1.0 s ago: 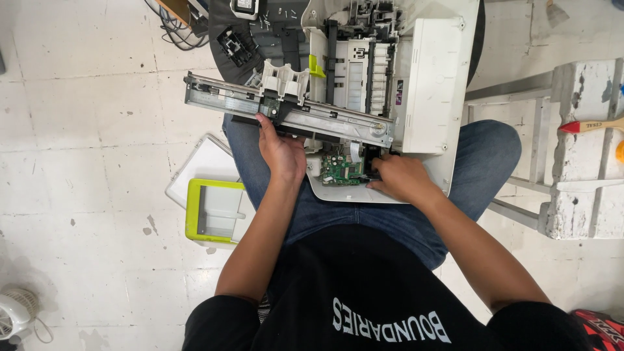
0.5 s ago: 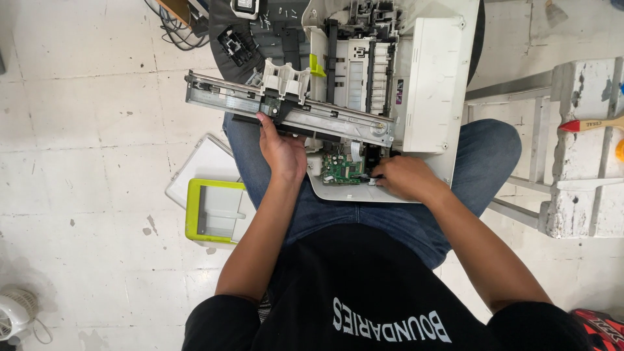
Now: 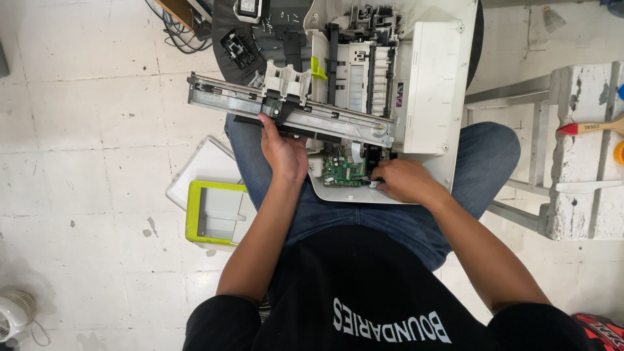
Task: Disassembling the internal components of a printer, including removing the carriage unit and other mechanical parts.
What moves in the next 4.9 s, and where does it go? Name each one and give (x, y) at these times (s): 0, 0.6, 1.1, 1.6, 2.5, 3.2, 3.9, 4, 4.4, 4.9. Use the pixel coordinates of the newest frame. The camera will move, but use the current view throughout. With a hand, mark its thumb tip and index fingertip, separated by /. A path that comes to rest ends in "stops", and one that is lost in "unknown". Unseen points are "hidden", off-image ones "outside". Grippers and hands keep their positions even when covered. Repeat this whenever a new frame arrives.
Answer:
metal printer carriage rail assembly: (292, 111) (292, 113) (293, 113) (292, 111) (307, 73) (332, 55) (360, 44) (360, 46) (363, 46) (368, 39)
left hand: (261, 118)/(269, 112) (260, 116)/(272, 110) (261, 115)/(269, 110) (260, 115)/(269, 109) (293, 70)/(280, 80) (330, 57)/(307, 54) (354, 26)/(330, 18) (351, 31)/(326, 18) (345, 48)/(326, 29) (343, 114)/(341, 100)
right hand: (380, 186)/(375, 179) (380, 182)/(375, 174) (382, 182)/(376, 173) (411, 167)/(401, 161) (382, 147)/(391, 108) (374, 145)/(388, 119) (370, 140)/(389, 113) (372, 142)/(388, 114) (382, 142)/(390, 118) (470, 145)/(476, 140)

